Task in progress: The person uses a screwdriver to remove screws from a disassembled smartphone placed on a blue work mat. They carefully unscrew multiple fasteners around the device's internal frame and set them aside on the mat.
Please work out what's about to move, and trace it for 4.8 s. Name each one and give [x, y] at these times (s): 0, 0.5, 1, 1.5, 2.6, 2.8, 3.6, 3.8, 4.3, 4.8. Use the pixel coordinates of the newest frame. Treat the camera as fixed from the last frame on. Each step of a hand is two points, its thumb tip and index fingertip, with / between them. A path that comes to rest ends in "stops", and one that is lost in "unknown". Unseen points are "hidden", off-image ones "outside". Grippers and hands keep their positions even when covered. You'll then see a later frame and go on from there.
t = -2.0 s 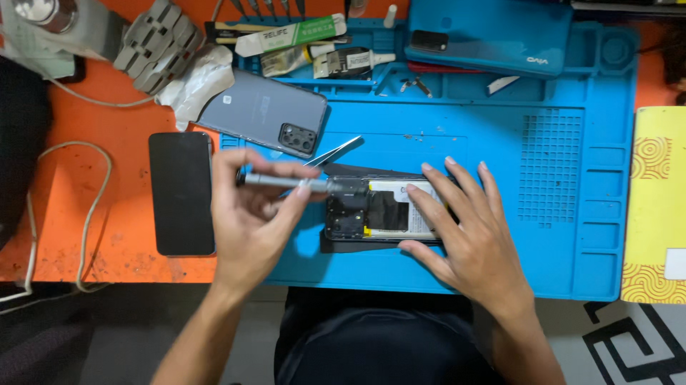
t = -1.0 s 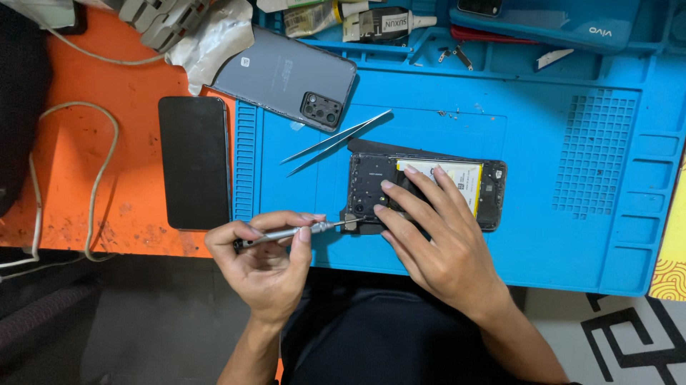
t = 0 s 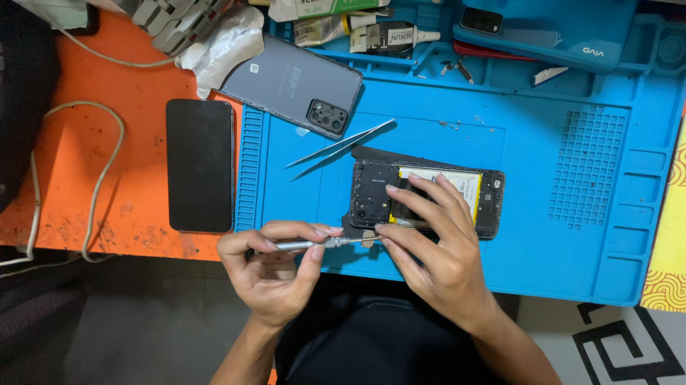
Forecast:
silver precision screwdriver: [313, 244] [313, 243] [314, 246] [320, 250] [373, 228] [370, 233] [357, 252] [355, 239] [422, 100] [407, 116]
left hand: [320, 246]/[272, 248] [320, 245]/[273, 247] [324, 248]/[276, 254] [333, 259]/[311, 258] [365, 244]/[376, 253] [354, 230]/[370, 246] [374, 259]/[398, 249] [363, 253]/[401, 234] [438, 112]/[427, 70] [431, 130]/[403, 83]
right hand: [382, 234]/[378, 228] [382, 230]/[379, 225] [381, 233]/[379, 225] [379, 234]/[380, 227] [429, 241]/[453, 183] stops

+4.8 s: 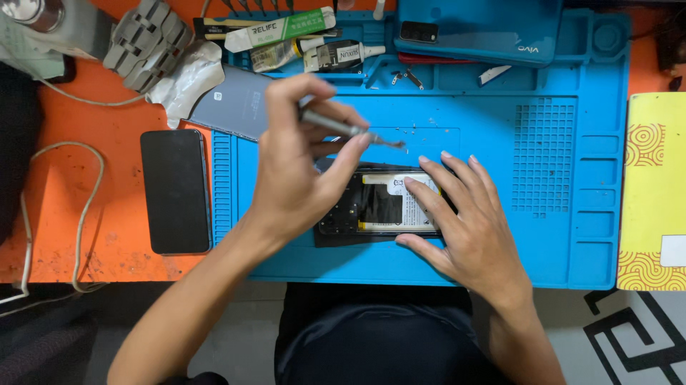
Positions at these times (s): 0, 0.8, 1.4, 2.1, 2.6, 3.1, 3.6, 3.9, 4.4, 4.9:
silver precision screwdriver: [343, 127] [316, 212] [317, 219] [313, 221] [320, 221] [280, 225] [289, 230] [289, 229] [336, 250] [338, 239]
left hand: [370, 137]/[331, 99] [330, 221]/[283, 201] [336, 228]/[283, 213] [332, 230]/[278, 216] [337, 231]/[287, 213] [301, 223]/[246, 220] [309, 229]/[255, 225] [307, 228]/[255, 222] [369, 270]/[344, 265] [348, 232]/[348, 245]
right hand: [396, 240]/[408, 181] [391, 228]/[391, 212] [401, 229]/[403, 224] [396, 233]/[402, 227] [388, 240]/[398, 228] [383, 235]/[392, 223] stops

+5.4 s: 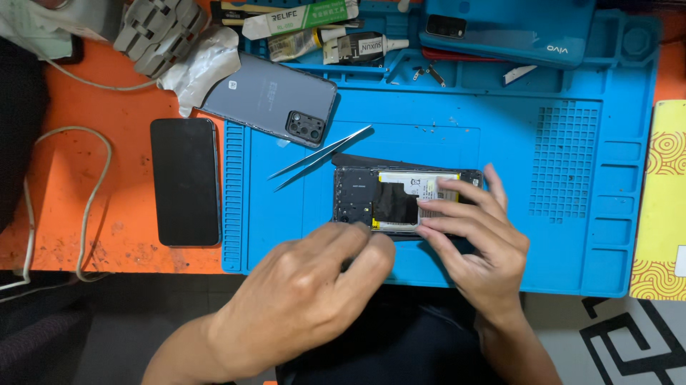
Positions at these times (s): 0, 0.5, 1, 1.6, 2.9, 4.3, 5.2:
silver precision screwdriver: [347, 263] [347, 239] [371, 258] [381, 262] [413, 144] [396, 144] [398, 150]
left hand: [366, 243]/[378, 253] [365, 250]/[313, 225] [382, 267]/[327, 260] [391, 274]/[333, 276] [422, 146]/[394, 125] [408, 149]/[378, 125] [418, 158]/[390, 127]
right hand: [415, 226]/[423, 227] [465, 254]/[461, 241] [463, 236]/[454, 239] [466, 237]/[455, 234] [468, 216]/[477, 210] [465, 215]/[474, 208] [495, 219]/[490, 224]

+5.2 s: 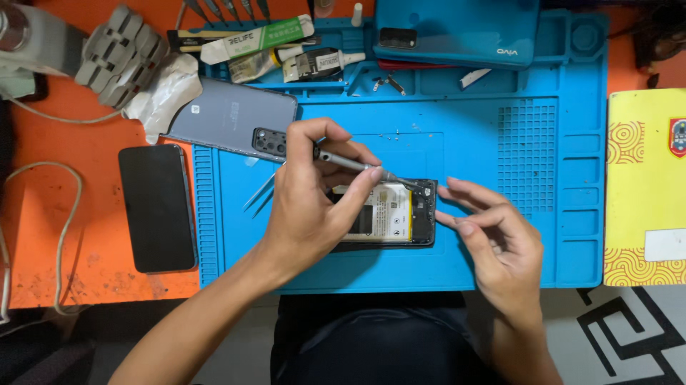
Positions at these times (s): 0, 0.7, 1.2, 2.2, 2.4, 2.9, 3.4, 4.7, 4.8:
silver precision screwdriver: [356, 166] [363, 163] [358, 162] [445, 192] [450, 182] [447, 184] [436, 182] [379, 145] [380, 146]
disassembled smartphone with exposed battery: [369, 213] [307, 200] stops
left hand: [376, 172]/[345, 144] [379, 168]/[352, 144] [373, 165]/[342, 141] [449, 181]/[461, 187] [448, 177]/[461, 180] [443, 171]/[463, 179] [431, 166]/[449, 177] [395, 147]/[372, 123] [397, 149]/[374, 126]
right hand: [462, 223]/[459, 228] [457, 222]/[454, 230] [446, 225]/[448, 231] [458, 229]/[466, 226] [477, 218]/[477, 212] [492, 194]/[478, 171] [453, 161]/[466, 158] [429, 182]/[438, 176] [428, 181]/[436, 175]

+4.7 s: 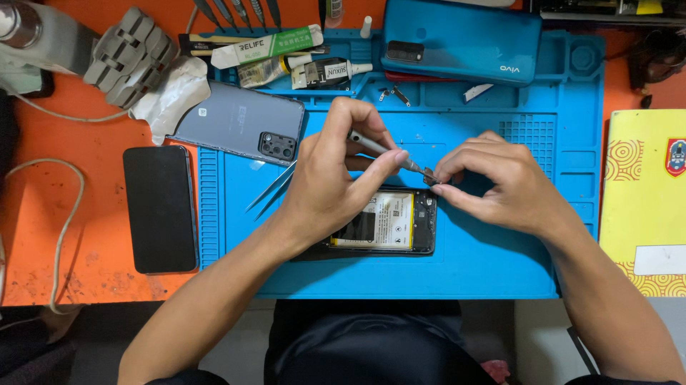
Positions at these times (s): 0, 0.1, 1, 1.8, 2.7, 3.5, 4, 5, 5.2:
silver precision screwdriver: [388, 154] [388, 155] [404, 177] [456, 180] [453, 191] [461, 186] [341, 125] [337, 131] [335, 130]
left hand: [403, 157]/[382, 132] [405, 158]/[383, 135] [421, 187]/[417, 160] [433, 171]/[454, 191] [430, 204]/[472, 213] [430, 197]/[487, 195] [358, 137]/[325, 94] [352, 132]/[324, 106] [349, 133]/[321, 107]
right hand: [432, 191]/[441, 185] [431, 190]/[440, 184] [448, 181]/[447, 168] [457, 172]/[453, 171] [449, 174]/[443, 168] [458, 169]/[447, 171] [441, 168]/[438, 160] [440, 156]/[443, 154] [439, 160]/[440, 156]

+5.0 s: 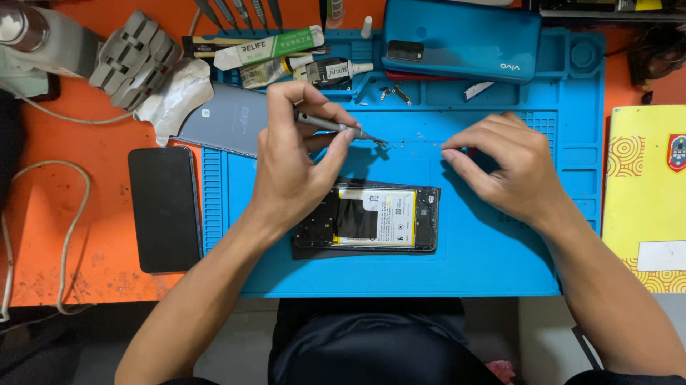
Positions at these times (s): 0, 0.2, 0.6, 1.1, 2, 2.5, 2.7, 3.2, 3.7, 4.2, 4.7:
silver precision screwdriver: [338, 128] [336, 128] [373, 170] [386, 176] [346, 139] [353, 149] [374, 166] [383, 171] [382, 172] [382, 171] [363, 155]
left hand: [353, 130]/[325, 104] [350, 131]/[323, 105] [382, 176]/[359, 140] [400, 182]/[375, 157] [359, 145]/[329, 119] [366, 155]/[335, 123] [384, 170]/[360, 140] [393, 177]/[369, 148] [394, 177]/[370, 148] [394, 178]/[370, 151] [375, 162]/[348, 131]
right hand: [441, 153]/[444, 151] [440, 157]/[441, 154] [443, 178]/[442, 173] [434, 205]/[430, 188] [433, 210]/[431, 187] [436, 200]/[431, 184] [433, 200]/[427, 185] [430, 202]/[429, 187] [429, 201]/[428, 188] [426, 207]/[430, 188] [426, 211]/[430, 188]

